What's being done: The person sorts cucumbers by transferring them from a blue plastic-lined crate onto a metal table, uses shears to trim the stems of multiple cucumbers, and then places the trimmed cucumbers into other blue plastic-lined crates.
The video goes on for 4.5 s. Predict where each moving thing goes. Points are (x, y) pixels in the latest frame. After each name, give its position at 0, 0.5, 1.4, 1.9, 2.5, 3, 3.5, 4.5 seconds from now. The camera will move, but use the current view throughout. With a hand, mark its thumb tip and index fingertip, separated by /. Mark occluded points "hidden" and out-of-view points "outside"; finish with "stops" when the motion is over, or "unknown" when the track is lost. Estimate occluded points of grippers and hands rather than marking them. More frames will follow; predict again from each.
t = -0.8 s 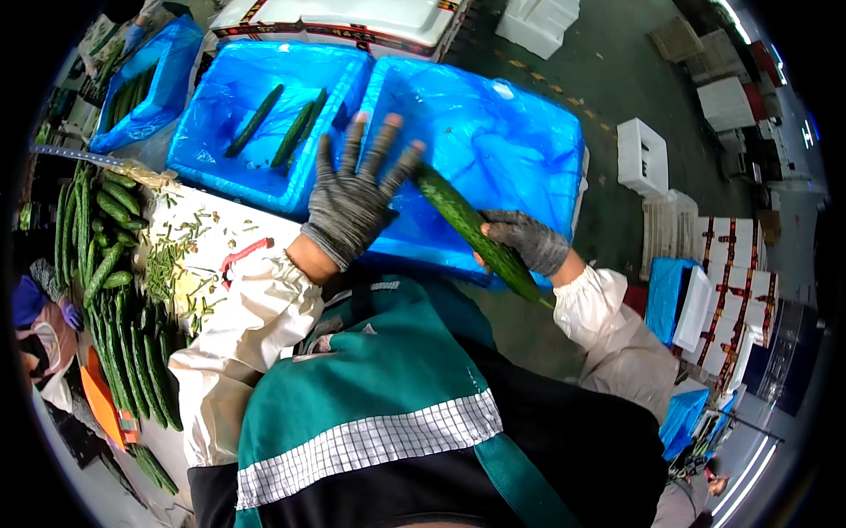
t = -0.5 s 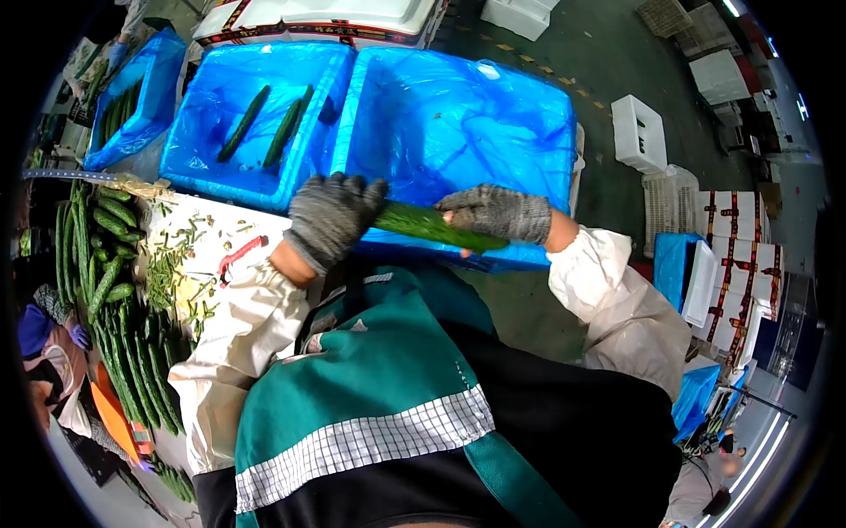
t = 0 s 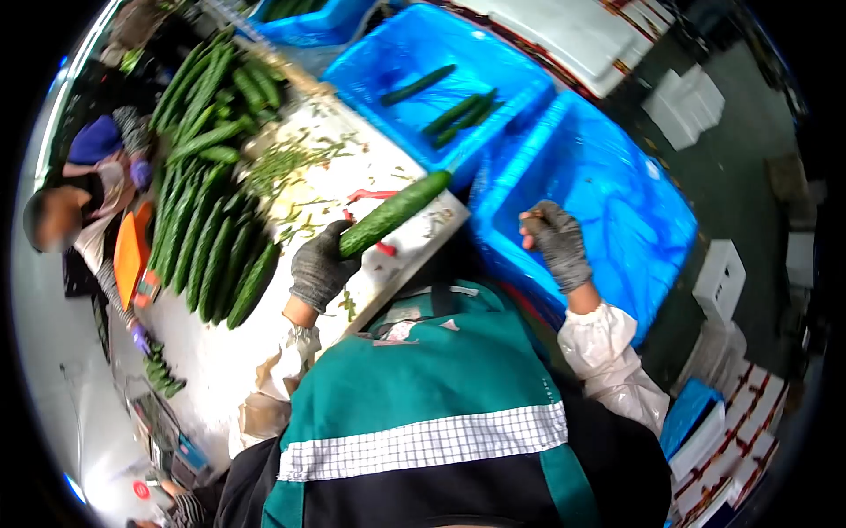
long green cucumber: (393, 214) (297, 266) (297, 249) (303, 253) (269, 278) (261, 271) (217, 251) (217, 251)
red-handled shears: (352, 211) (350, 205) (375, 233) (365, 228) (377, 211) (365, 206) stops
left hand: (356, 253)/(348, 223) (289, 314)/(276, 301) (282, 300)/(265, 282) (278, 302)/(262, 283) (248, 317)/(226, 304) (244, 309)/(217, 294) (248, 300)/(219, 291) (230, 291)/(207, 279)
right hand: (524, 216)/(524, 220) (365, 242)/(362, 206) (390, 264)/(386, 226) (375, 256)/(372, 226) (382, 239)/(378, 207) (335, 271)/(310, 224) (265, 286)/(232, 249) (244, 277)/(215, 244)

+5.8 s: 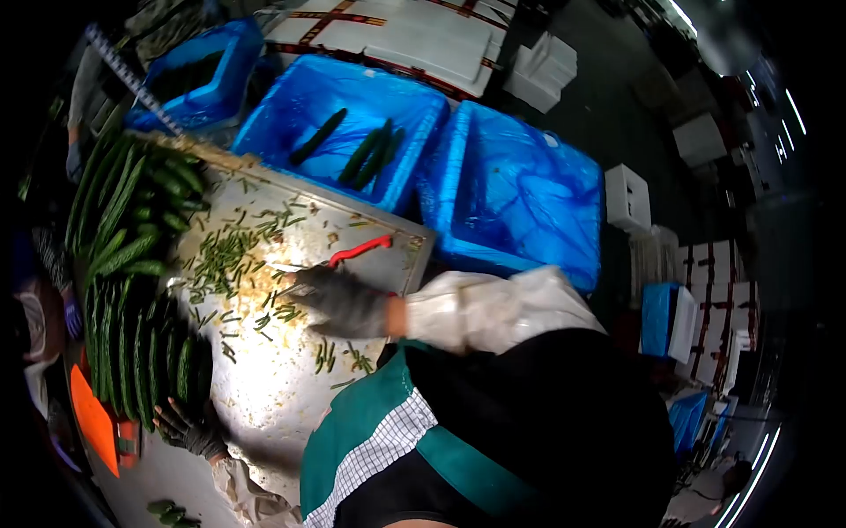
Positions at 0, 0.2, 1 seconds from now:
left hand: (200, 398)/(167, 398) (204, 397)/(173, 394) (453, 197)/(427, 166)
right hand: (311, 333)/(287, 294) (494, 237)/(511, 213) (567, 282)/(568, 278)

